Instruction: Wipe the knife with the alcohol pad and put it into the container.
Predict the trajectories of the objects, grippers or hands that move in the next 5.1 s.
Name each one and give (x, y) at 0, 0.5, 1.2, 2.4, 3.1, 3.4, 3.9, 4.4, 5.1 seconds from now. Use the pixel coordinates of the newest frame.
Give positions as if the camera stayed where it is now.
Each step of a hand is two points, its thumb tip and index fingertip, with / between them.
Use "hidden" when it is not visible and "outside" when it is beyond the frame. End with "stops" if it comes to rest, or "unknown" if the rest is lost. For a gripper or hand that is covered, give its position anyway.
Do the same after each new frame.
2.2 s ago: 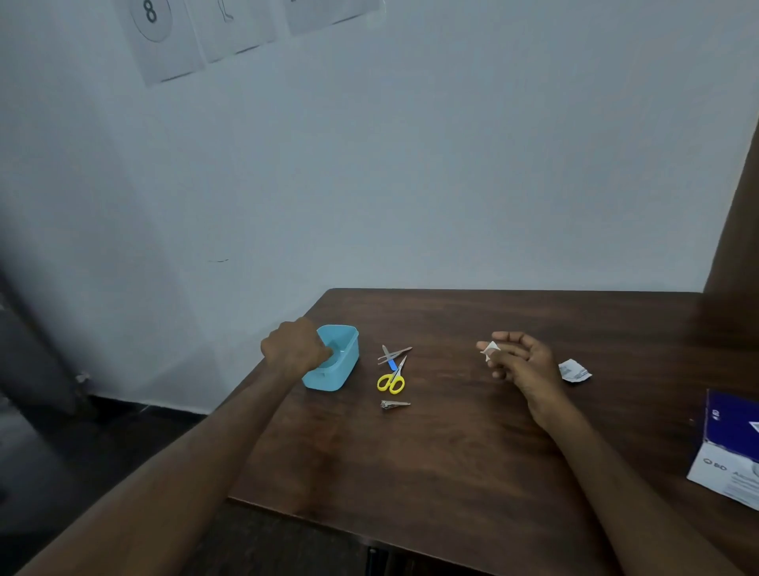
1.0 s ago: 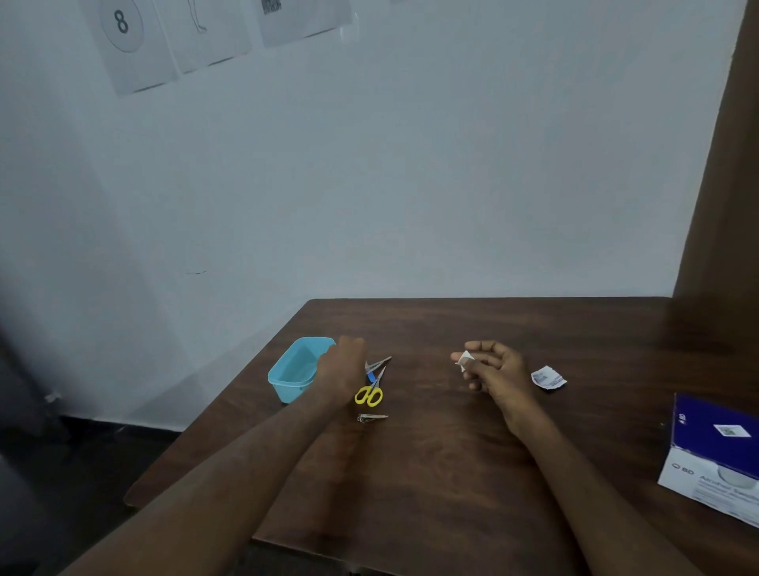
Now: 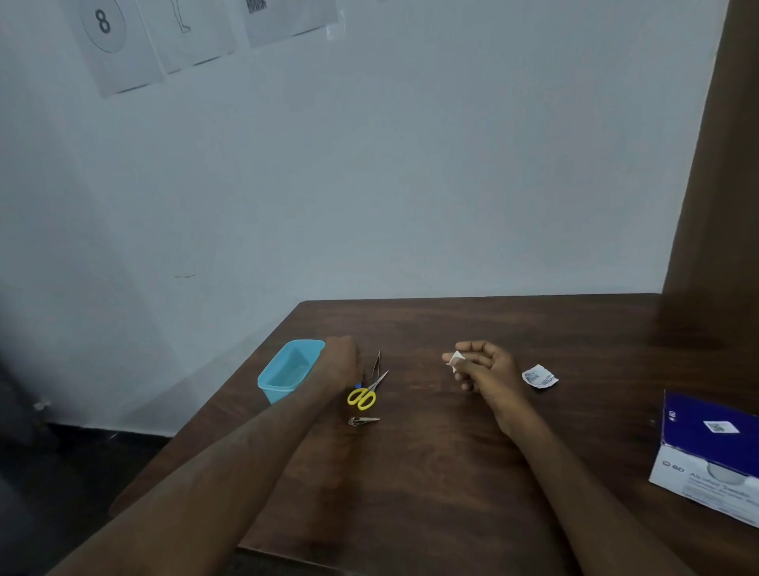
blue-handled metal knife: (362, 379) (359, 371) (451, 347) (457, 344) (460, 351) (458, 350) (454, 356) stops
white alcohol pad: (455, 360) (457, 360) (460, 350) (449, 357) (451, 351) (461, 340) (457, 344) (464, 341) (465, 343)
left hand: (350, 371)/(352, 377) (350, 377)/(342, 373) (439, 363)/(443, 362) (446, 364)/(451, 351) (447, 366)/(453, 361) (446, 364)/(451, 360) (444, 366)/(449, 362) (447, 366)/(450, 363) (450, 363)/(454, 362)
right hand: (455, 360)/(458, 351) (455, 362)/(459, 351) (464, 347)/(463, 343) (455, 359)/(454, 357) (456, 355)/(456, 354) (468, 344)/(466, 343) (462, 345)/(462, 347) (469, 344)/(469, 343) (469, 346)/(471, 343)

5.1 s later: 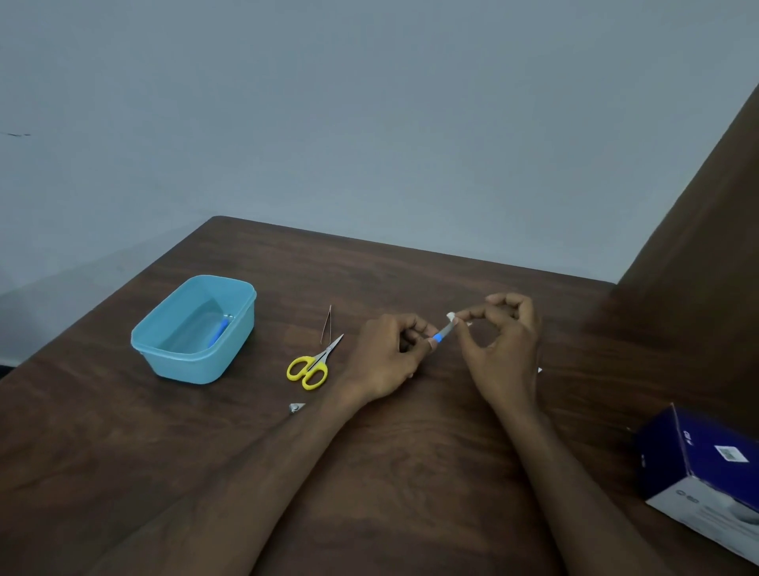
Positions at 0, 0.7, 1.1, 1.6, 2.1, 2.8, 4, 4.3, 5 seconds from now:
blue-handled metal knife: (442, 334) (444, 321) (446, 305) (448, 308) (454, 319) (447, 305) stops
white alcohol pad: (452, 317) (474, 306) (441, 307) (444, 310) (471, 303) (440, 316) (461, 313) (459, 312) (454, 317)
left hand: (430, 340)/(434, 339) (427, 331)/(433, 329) (426, 317)/(432, 316) (427, 321)/(433, 323) (433, 328)/(438, 333) (426, 322)/(426, 312) (430, 315)/(425, 294) (429, 314)/(420, 292) (444, 329)/(435, 292)
right hand: (456, 321)/(461, 320) (478, 302)/(479, 308) (442, 321)/(440, 314) (443, 317)/(441, 316) (469, 306)/(467, 302) (445, 319)/(440, 319) (463, 318)/(459, 319) (461, 315)/(456, 315) (454, 315)/(445, 323)

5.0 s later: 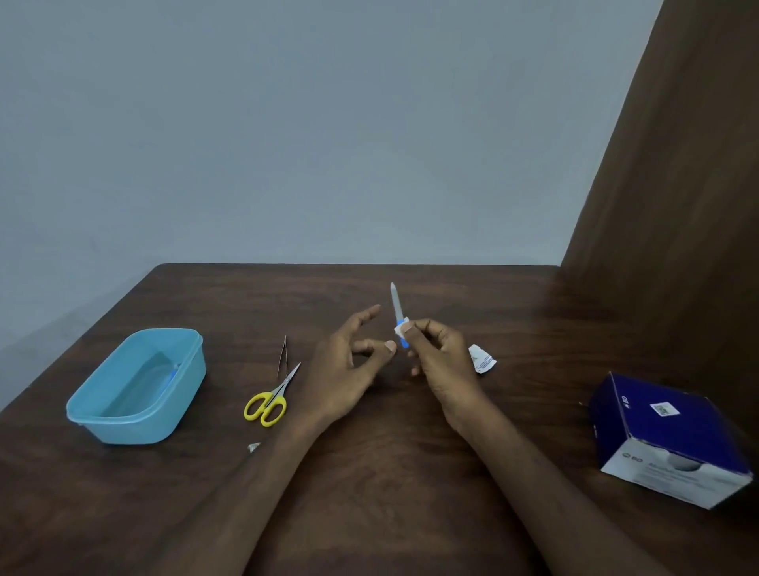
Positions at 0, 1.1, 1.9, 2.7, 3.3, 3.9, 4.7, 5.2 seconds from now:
blue-handled metal knife: (400, 316) (378, 336) (375, 326) (398, 327) (402, 335) (408, 345) (331, 318) (114, 392)
white alcohol pad: (403, 328) (387, 349) (402, 320) (418, 307) (412, 319) (421, 312) (376, 356) (366, 381)
left hand: (394, 342)/(381, 306) (383, 335)/(377, 351) (365, 323)/(365, 320) (374, 324)/(382, 360) (393, 348)/(390, 361) (398, 354)/(397, 368) (329, 308)/(331, 319) (120, 364)/(114, 374)
right hand: (403, 325)/(396, 335) (383, 347)/(388, 363) (399, 328)/(390, 334) (415, 312)/(410, 311) (409, 321)/(407, 327) (421, 314)/(426, 313) (378, 354)/(377, 359) (368, 377)/(365, 380)

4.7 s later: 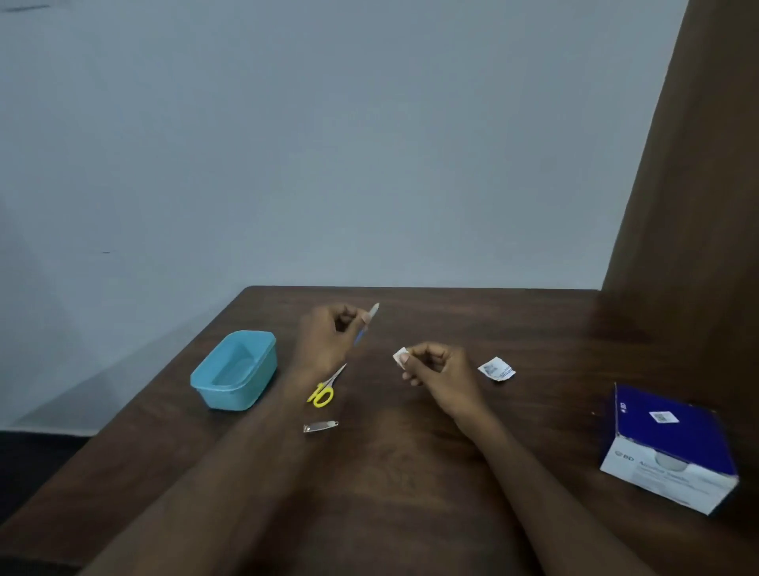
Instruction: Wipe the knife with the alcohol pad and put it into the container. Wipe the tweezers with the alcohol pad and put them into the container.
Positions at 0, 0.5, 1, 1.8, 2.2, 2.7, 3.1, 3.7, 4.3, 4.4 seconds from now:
blue-handled metal knife: (365, 325) (219, 369) (224, 373) (233, 378) stops
metal tweezers: (333, 358) (333, 358) (333, 358) (349, 340) (415, 348) (419, 349) (416, 345) (428, 347) (417, 337) (417, 336)
white alcohol pad: (401, 357) (392, 378) (390, 368) (395, 356) (436, 338) (429, 335) (416, 346) (421, 348) (432, 346) (432, 346)
left hand: (365, 318)/(366, 327) (221, 352)/(218, 358) (254, 339)/(252, 343) (349, 333)/(339, 342) (409, 337)/(406, 322) (407, 336)/(408, 336) (406, 340)/(411, 339) (405, 339)/(407, 340) (392, 329)/(396, 331) (392, 328)/(396, 329)
right hand: (402, 356)/(402, 360) (393, 374)/(391, 377) (390, 364)/(390, 370) (397, 352)/(397, 358) (439, 334)/(438, 333) (433, 336)/(432, 331) (417, 348)/(419, 344) (421, 344)/(425, 343) (432, 342)/(435, 344) (433, 343)/(434, 346)

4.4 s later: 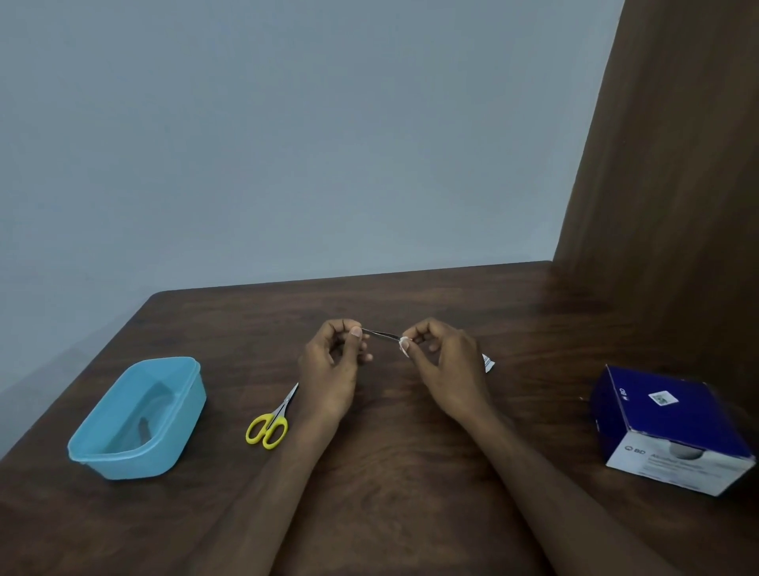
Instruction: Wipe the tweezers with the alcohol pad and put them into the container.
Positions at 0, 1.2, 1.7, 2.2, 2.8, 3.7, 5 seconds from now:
metal tweezers: (384, 335) (389, 336) (389, 346) (390, 342) (398, 345) (411, 351) (400, 323)
white alcohol pad: (404, 346) (426, 319) (390, 344) (390, 337) (406, 344) (425, 348) (420, 319)
left hand: (354, 329)/(360, 331) (366, 347)/(363, 337) (377, 347)/(360, 336) (382, 345)/(367, 330) (372, 341)/(354, 333) (387, 356)/(390, 346) (382, 343)/(384, 340)
right hand: (405, 342)/(407, 346) (428, 318)/(431, 320) (393, 346)/(393, 342) (393, 347)/(389, 343) (408, 349)/(409, 341) (420, 351)/(425, 349) (423, 322)/(421, 316)

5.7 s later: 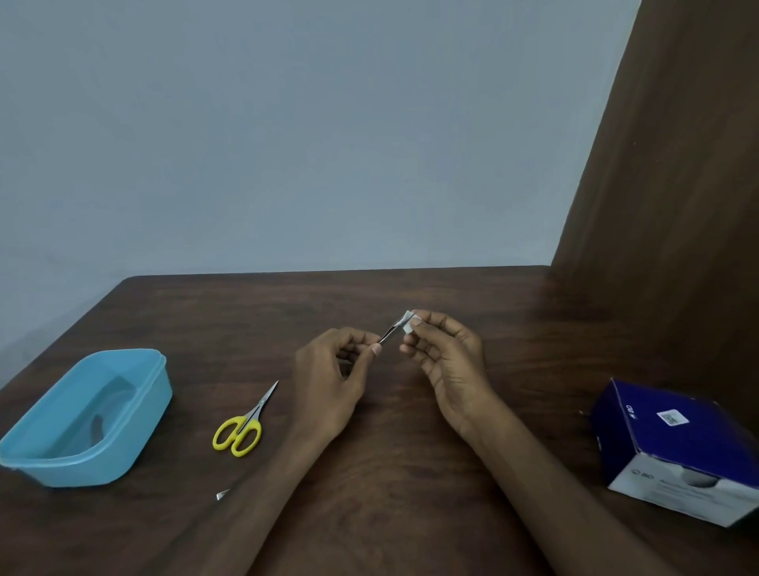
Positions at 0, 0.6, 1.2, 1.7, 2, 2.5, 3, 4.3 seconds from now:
white alcohol pad: (408, 321) (412, 335) (412, 328) (393, 344) (416, 328) (419, 318) (427, 306) (406, 314)
right hand: (409, 326)/(409, 319) (406, 332)/(418, 330) (409, 330)/(429, 325) (392, 345)/(414, 335) (410, 330)/(433, 324) (421, 325)/(426, 317) (432, 314)/(435, 312) (417, 329)/(413, 315)

